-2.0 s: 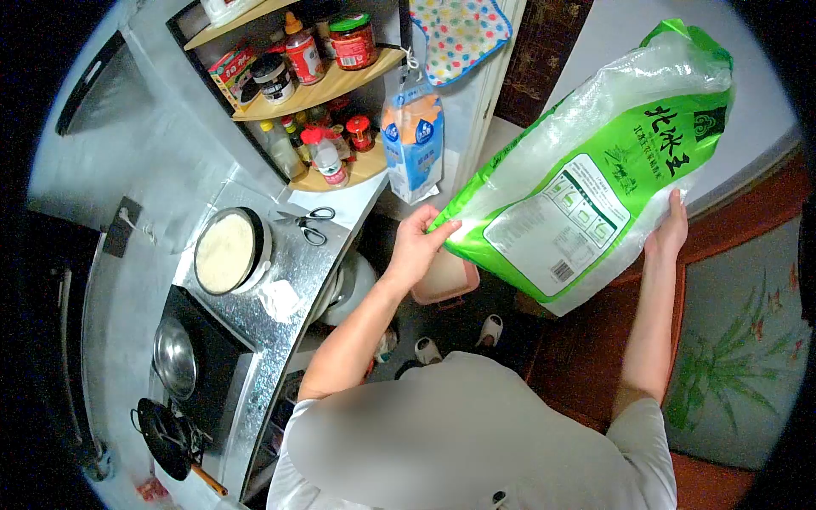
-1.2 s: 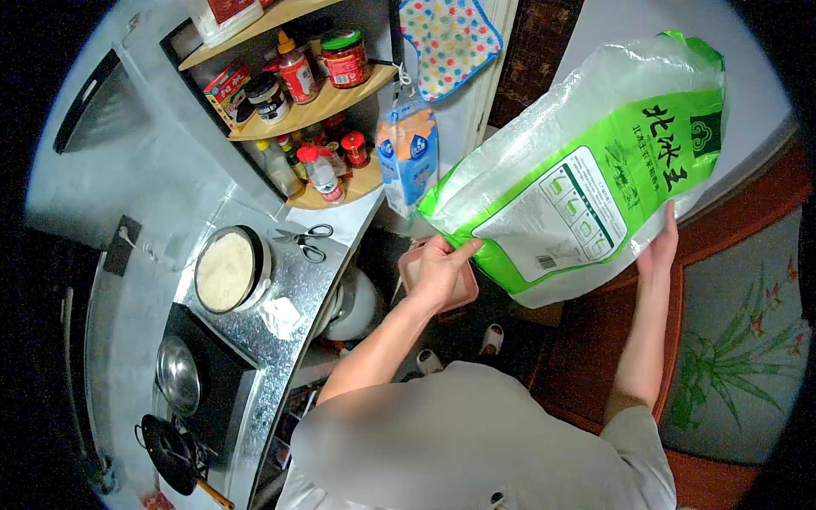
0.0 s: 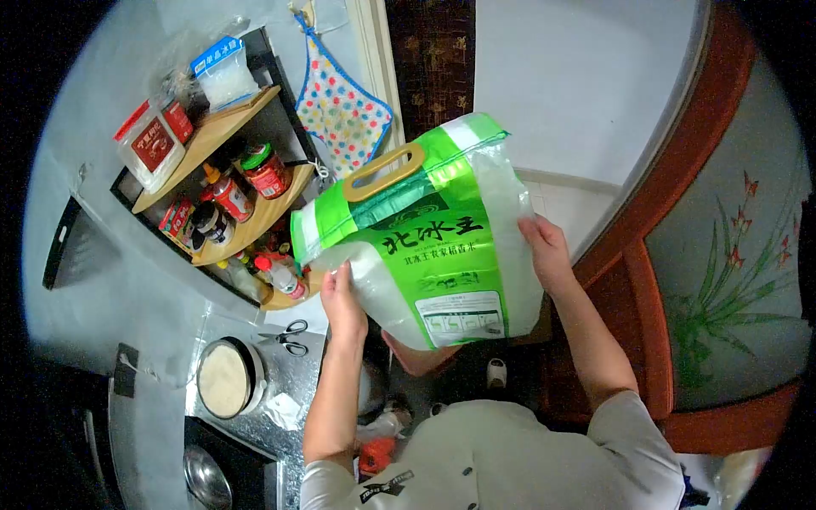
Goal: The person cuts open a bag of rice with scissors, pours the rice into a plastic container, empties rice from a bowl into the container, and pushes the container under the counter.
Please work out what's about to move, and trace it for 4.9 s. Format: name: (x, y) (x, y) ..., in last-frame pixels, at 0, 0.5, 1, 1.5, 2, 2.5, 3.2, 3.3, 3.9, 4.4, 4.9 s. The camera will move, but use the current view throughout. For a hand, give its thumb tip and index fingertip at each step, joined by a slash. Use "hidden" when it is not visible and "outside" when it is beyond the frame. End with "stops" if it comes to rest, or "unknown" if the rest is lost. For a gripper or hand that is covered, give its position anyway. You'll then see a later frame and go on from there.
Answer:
green and clear plastic rice bag: (427, 242) (433, 287) (445, 300) (434, 278) (403, 271) (435, 257) (464, 242) (464, 243) (472, 241) (477, 239) (452, 252)
left hand: (346, 264)/(345, 257) (391, 261)/(384, 210) (322, 260)/(321, 251) (312, 260)/(307, 254) (280, 256)/(277, 250) (312, 236)/(294, 207) (379, 281)/(375, 273) (382, 276)/(379, 271) (404, 279)/(403, 281) (412, 300)/(411, 298) (406, 310)/(408, 308)
right hand: (519, 223)/(511, 226) (456, 258)/(456, 253) (591, 226)/(576, 217) (539, 274)/(533, 259) (529, 246)/(529, 239) (569, 211)/(564, 206) (597, 197)/(594, 184) (592, 191)/(590, 178) (582, 177)/(580, 168) (570, 169)/(567, 163) (519, 166)/(519, 164)

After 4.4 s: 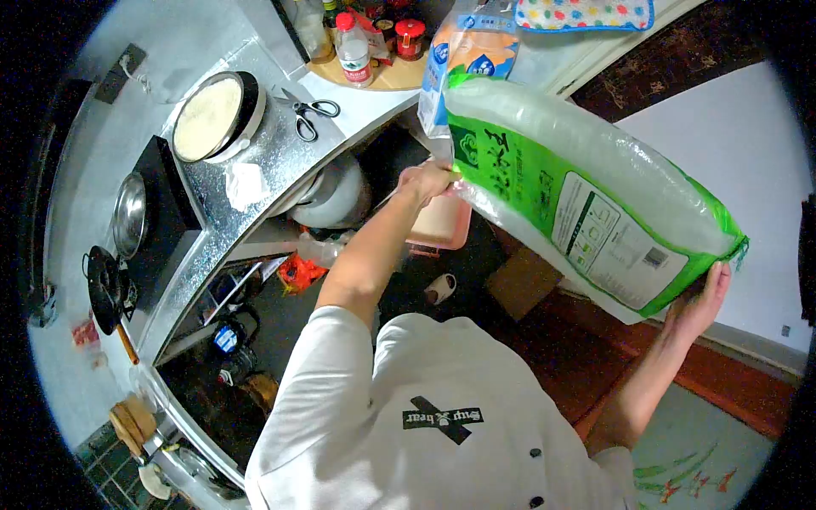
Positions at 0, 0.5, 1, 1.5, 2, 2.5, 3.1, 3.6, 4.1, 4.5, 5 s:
green and clear plastic rice bag: (583, 198) (570, 199) (568, 188) (575, 191) (567, 194) (568, 208) (545, 193) (528, 226) (576, 271) (613, 247) (573, 211)
left hand: (460, 178)/(460, 175) (445, 181)/(448, 180) (440, 191)/(445, 188) (431, 192)/(441, 194) (435, 206)/(449, 215) (446, 205)/(443, 219) (435, 214)/(438, 214) (414, 234)/(417, 234) (403, 239)/(407, 238) (395, 235)/(397, 233) (427, 234)/(425, 231)
right hand: (718, 264)/(719, 254) (709, 209)/(706, 205) (679, 165)/(677, 159) (682, 163)/(679, 158) (716, 205)/(713, 195) (712, 211)/(710, 203) (641, 163)/(640, 158) (636, 206)/(633, 202) (679, 315)/(676, 309) (673, 285)/(672, 280) (649, 220)/(646, 218)

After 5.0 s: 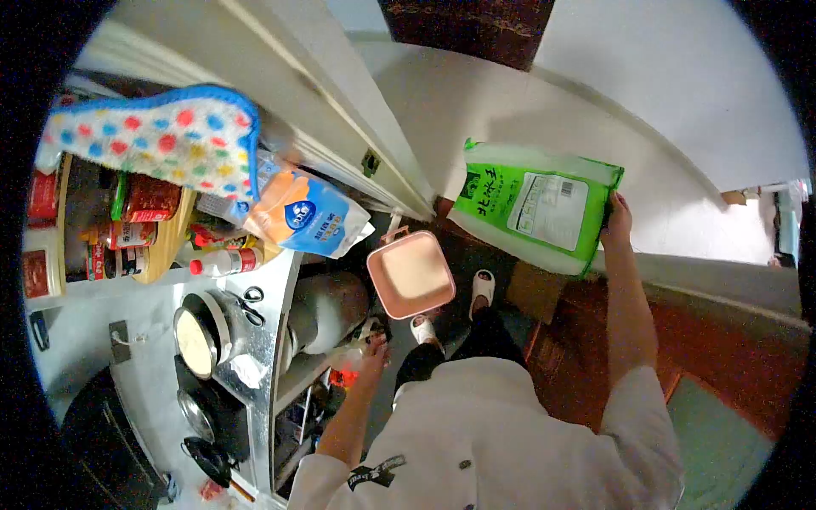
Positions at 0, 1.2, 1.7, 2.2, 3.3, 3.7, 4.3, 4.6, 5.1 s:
green and clear plastic rice bag: (535, 207) (490, 195) stops
wide stainless steel bowl: (194, 342) (194, 342) (194, 342) (196, 343) (276, 359) (363, 360) (417, 320) (421, 304) (419, 299)
left hand: (386, 346)/(386, 339) (372, 374)/(370, 365) (213, 386)/(224, 378) (211, 367)/(215, 357) (277, 397)/(277, 385) (351, 388)/(354, 377) (402, 340)/(401, 335) (410, 325)/(406, 322) (406, 317)/(407, 311)
right hand: (612, 193)/(608, 190) (498, 261)/(505, 247) (399, 338)/(400, 330) (423, 327)/(429, 315) (310, 316)/(315, 306) (388, 324)/(390, 324) (444, 293)/(444, 293) (445, 276)/(447, 282) (441, 274)/(441, 282)

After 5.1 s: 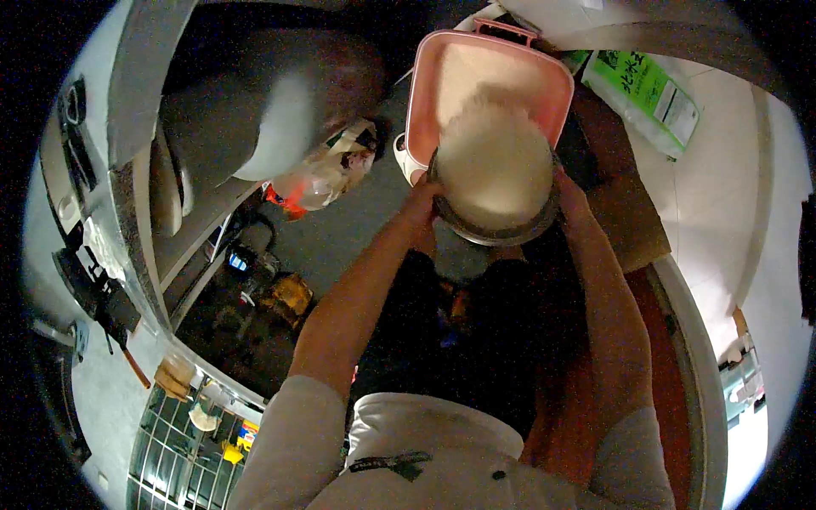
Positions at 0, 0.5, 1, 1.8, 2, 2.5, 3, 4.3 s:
wide stainless steel bowl: (496, 178) (490, 173) (491, 172) (484, 171) (484, 174) (475, 178) (485, 177) (478, 163)
left hand: (447, 186)/(448, 169) (438, 166)/(448, 168) (437, 156)/(448, 158) (425, 140)/(452, 154) (428, 142)/(454, 155) (435, 176)/(438, 176) (451, 193)/(438, 169) (432, 162)/(427, 146)
right hand: (558, 165)/(539, 166) (551, 160)/(535, 162) (552, 157)/(529, 152) (544, 156)/(527, 161) (541, 173)/(529, 171) (538, 181)/(533, 176) (466, 165)/(475, 137) (462, 169)/(482, 136)

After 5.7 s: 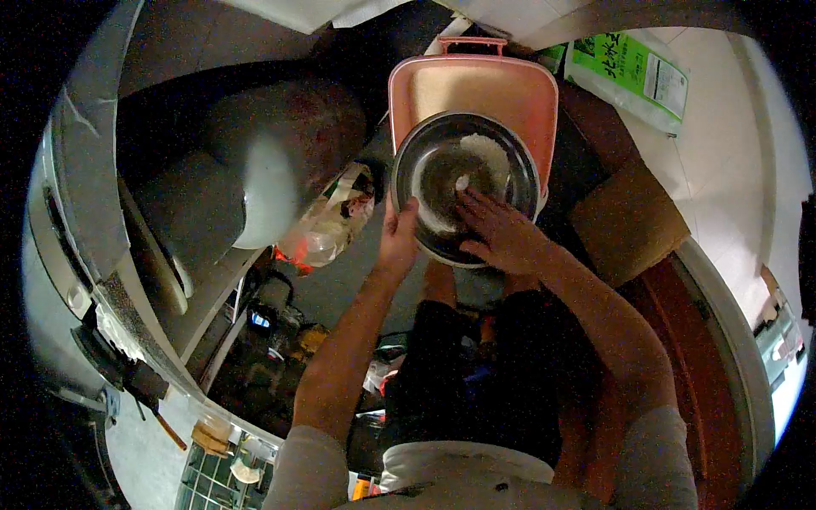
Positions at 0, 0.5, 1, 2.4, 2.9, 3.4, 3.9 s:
wide stainless steel bowl: (465, 190) (465, 188) (460, 183) (474, 187) (475, 204) (472, 200) (459, 187)
left hand: (411, 200)/(405, 180) (410, 200)/(404, 182) (408, 201)/(398, 179) (426, 178)/(438, 182) (438, 240)/(431, 235) (432, 250)/(417, 230) (420, 239)/(402, 217)
right hand: (464, 245)/(462, 208) (451, 273)/(443, 233) (450, 266)/(452, 230) (491, 219)/(498, 211) (487, 242)/(493, 209) (449, 238)/(460, 195) (468, 249)/(483, 213)

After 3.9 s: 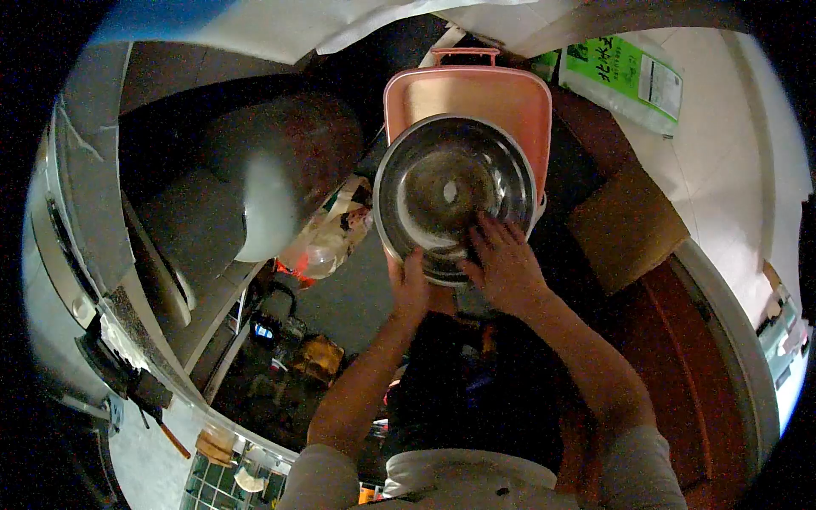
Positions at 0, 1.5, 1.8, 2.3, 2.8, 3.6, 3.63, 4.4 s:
wide stainless steel bowl: (454, 199) (467, 200) (464, 218) (427, 284) (375, 310) (265, 387) (243, 395) (53, 305)
left hand: (417, 251)/(399, 230) (437, 195)/(416, 189) (426, 249)/(417, 232) (368, 344)/(378, 320) (340, 368)/(371, 343) (273, 457)/(281, 432) (251, 465)/(262, 437) (70, 362)/(73, 335)
right hand: (463, 260)/(478, 224) (476, 248)/(484, 242) (470, 299)/(469, 279) (507, 289)/(508, 265) (458, 337)/(464, 286) (378, 427)/(371, 347) (364, 442)/(349, 353) (396, 356)/(404, 322)

